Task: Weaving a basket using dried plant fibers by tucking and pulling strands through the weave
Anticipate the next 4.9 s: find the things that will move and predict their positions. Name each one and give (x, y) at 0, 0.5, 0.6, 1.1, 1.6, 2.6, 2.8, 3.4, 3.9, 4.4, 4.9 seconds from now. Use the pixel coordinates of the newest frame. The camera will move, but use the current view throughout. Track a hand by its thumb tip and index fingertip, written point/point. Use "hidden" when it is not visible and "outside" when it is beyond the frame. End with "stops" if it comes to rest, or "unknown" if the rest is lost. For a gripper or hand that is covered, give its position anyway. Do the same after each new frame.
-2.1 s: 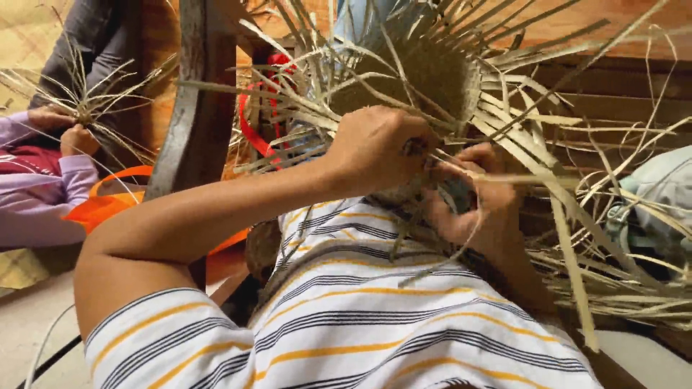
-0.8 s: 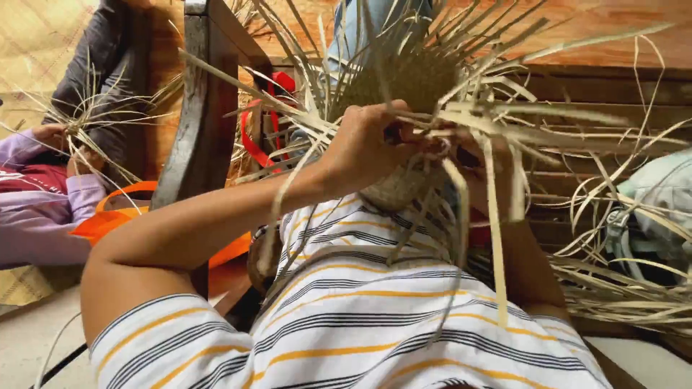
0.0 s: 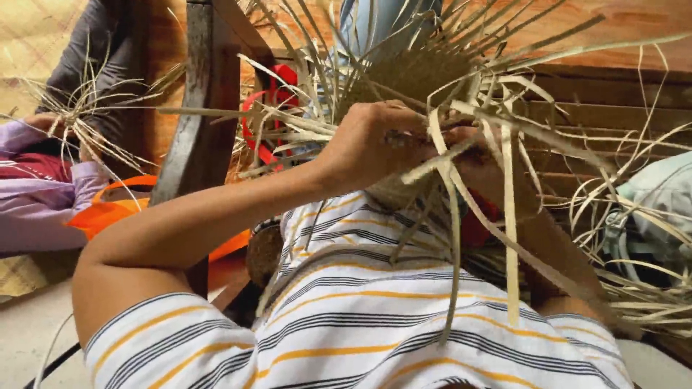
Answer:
partly woven fiber basket: (407, 121) (409, 118) (410, 118) (416, 119) (427, 119) (424, 114) (427, 115) (436, 113) (434, 112) (442, 114) (442, 113)
left hand: (432, 154)/(426, 139) (420, 176)/(411, 166) (400, 146)/(393, 141) (430, 152)/(416, 131) (430, 131)/(427, 137) (411, 136)/(414, 149) (415, 135)/(428, 146) (420, 143)/(425, 148) (421, 144)/(425, 151) (426, 148)/(412, 157) (417, 156)/(406, 156)
right hand: (444, 168)/(443, 135) (525, 145)/(465, 138) (530, 127)/(462, 131) (456, 147)/(458, 129) (477, 136)/(460, 128) (420, 165)/(430, 158) (428, 161)/(438, 152) (430, 158)/(439, 150) (437, 145)/(442, 139) (442, 158)/(444, 150) (436, 161)/(438, 152)

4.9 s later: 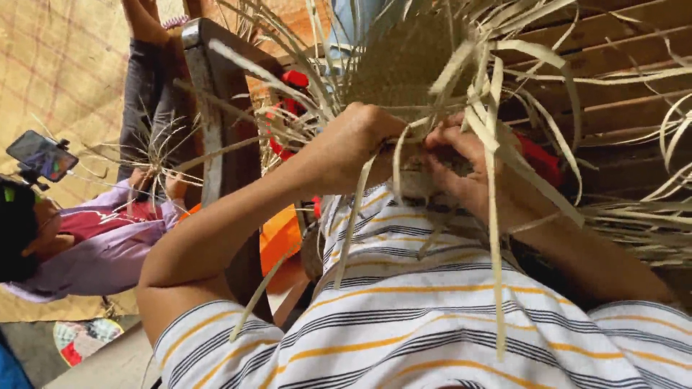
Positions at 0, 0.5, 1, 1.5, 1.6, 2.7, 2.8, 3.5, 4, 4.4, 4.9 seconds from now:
partly woven fiber basket: (417, 103) (409, 108) (422, 101) (427, 103) (427, 103) (420, 104) (423, 104) (424, 105) (432, 108) (430, 106) (424, 104)
left hand: (400, 156)/(388, 159) (409, 154)/(385, 165) (413, 146)/(424, 141) (414, 142)/(421, 142) (419, 139)/(422, 143) (415, 134)/(413, 139) (418, 138)/(413, 143) (435, 141)/(438, 136) (428, 134)/(433, 145) (436, 128)/(441, 122) (421, 137)/(440, 104)
right hand: (425, 154)/(426, 142) (428, 148)/(435, 137) (435, 145)/(452, 112) (449, 116)/(446, 96) (451, 119)/(445, 100) (440, 149)/(434, 145) (430, 155)/(430, 148) (453, 143)/(456, 118) (457, 123)/(468, 102) (463, 149)/(457, 113) (447, 150)/(437, 134)

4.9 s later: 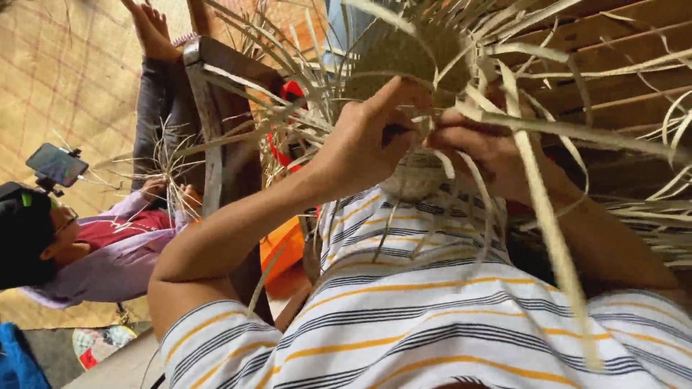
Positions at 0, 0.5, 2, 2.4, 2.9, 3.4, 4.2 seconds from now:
left hand: (409, 138)/(424, 105) (423, 141)/(429, 115) (418, 133)/(407, 137) (432, 136)/(424, 137) (429, 132)/(434, 126) (425, 133)/(425, 128) (422, 127)/(417, 127)
right hand: (437, 150)/(426, 135) (434, 132)/(439, 122) (441, 151)/(426, 141) (463, 132)/(443, 120) (444, 130)/(449, 107) (451, 139)/(447, 132) (431, 154)/(450, 132)

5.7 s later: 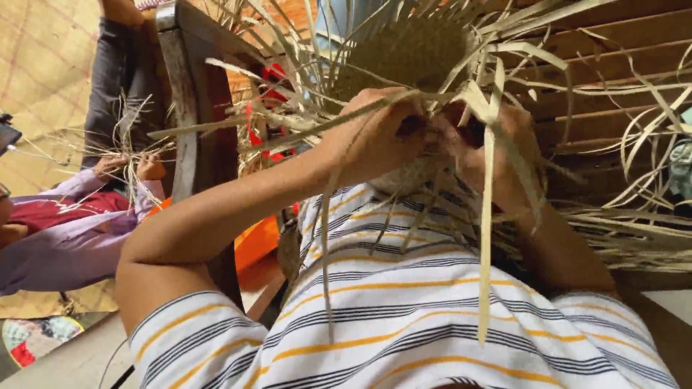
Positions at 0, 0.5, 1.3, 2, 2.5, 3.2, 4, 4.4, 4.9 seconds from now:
partly woven fiber basket: (402, 103) (402, 103) (398, 104) (400, 97) (406, 98) (397, 102) (385, 105) stops
left hand: (423, 139)/(415, 127) (423, 129)/(415, 125) (420, 134)/(423, 130) (419, 132)/(415, 123) (410, 122)/(401, 123) (400, 131)/(393, 136) (395, 123)/(385, 124) (397, 123)/(391, 118) (395, 118)/(391, 116)
right hand: (425, 112)/(450, 120) (434, 129)/(451, 121) (429, 136)/(437, 117) (436, 125)/(449, 96) (430, 126)/(447, 109) (423, 111)/(431, 110) (390, 176)/(410, 159) (399, 157)/(407, 155) (418, 150)/(426, 132)

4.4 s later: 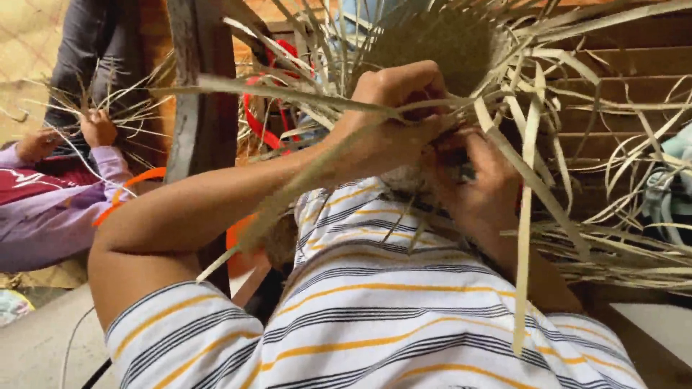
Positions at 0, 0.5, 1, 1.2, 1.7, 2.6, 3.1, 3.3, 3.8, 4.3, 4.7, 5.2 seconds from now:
partly woven fiber basket: (424, 99) (427, 99) (429, 98) (425, 98) (425, 100) (429, 98) (434, 95) (442, 93) (460, 94) (437, 92) (434, 99) (446, 98)
left hand: (437, 120)/(435, 114) (434, 115)/(434, 112) (425, 120)/(435, 115) (418, 121)/(435, 118) (435, 120)/(446, 116) (434, 124)/(442, 127) (426, 140)/(429, 127) (429, 138)/(425, 124) (429, 120)/(430, 99) (424, 124)/(433, 95) (432, 131)/(431, 106) (437, 136)/(443, 103)
right hand: (427, 155)/(435, 154) (449, 150)/(458, 133) (432, 151)/(453, 128) (437, 141)/(457, 116) (450, 148)/(455, 155) (449, 135)/(458, 133) (444, 131)/(454, 126) (451, 122)/(452, 118) (506, 124)/(520, 123) (452, 115)/(453, 104) (441, 132)/(452, 103) (445, 133)/(446, 119)

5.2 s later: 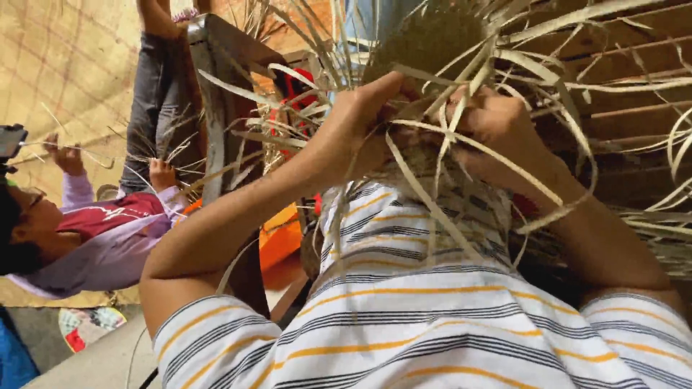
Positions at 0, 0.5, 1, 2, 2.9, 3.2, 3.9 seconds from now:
partly woven fiber basket: (428, 103) (431, 101) (432, 101) (438, 101) (454, 100) (443, 99) (443, 99)
left hand: (420, 140)/(419, 109) (417, 132)/(427, 98) (420, 132)/(420, 100) (424, 139)/(441, 106) (414, 90)/(413, 85) (423, 125)/(419, 90) (413, 135)/(434, 96)
right hand: (438, 134)/(436, 121) (434, 127)/(441, 109) (436, 163)/(423, 146) (453, 150)/(456, 129) (439, 150)/(451, 144) (435, 164)/(440, 153) (462, 115)/(462, 132)

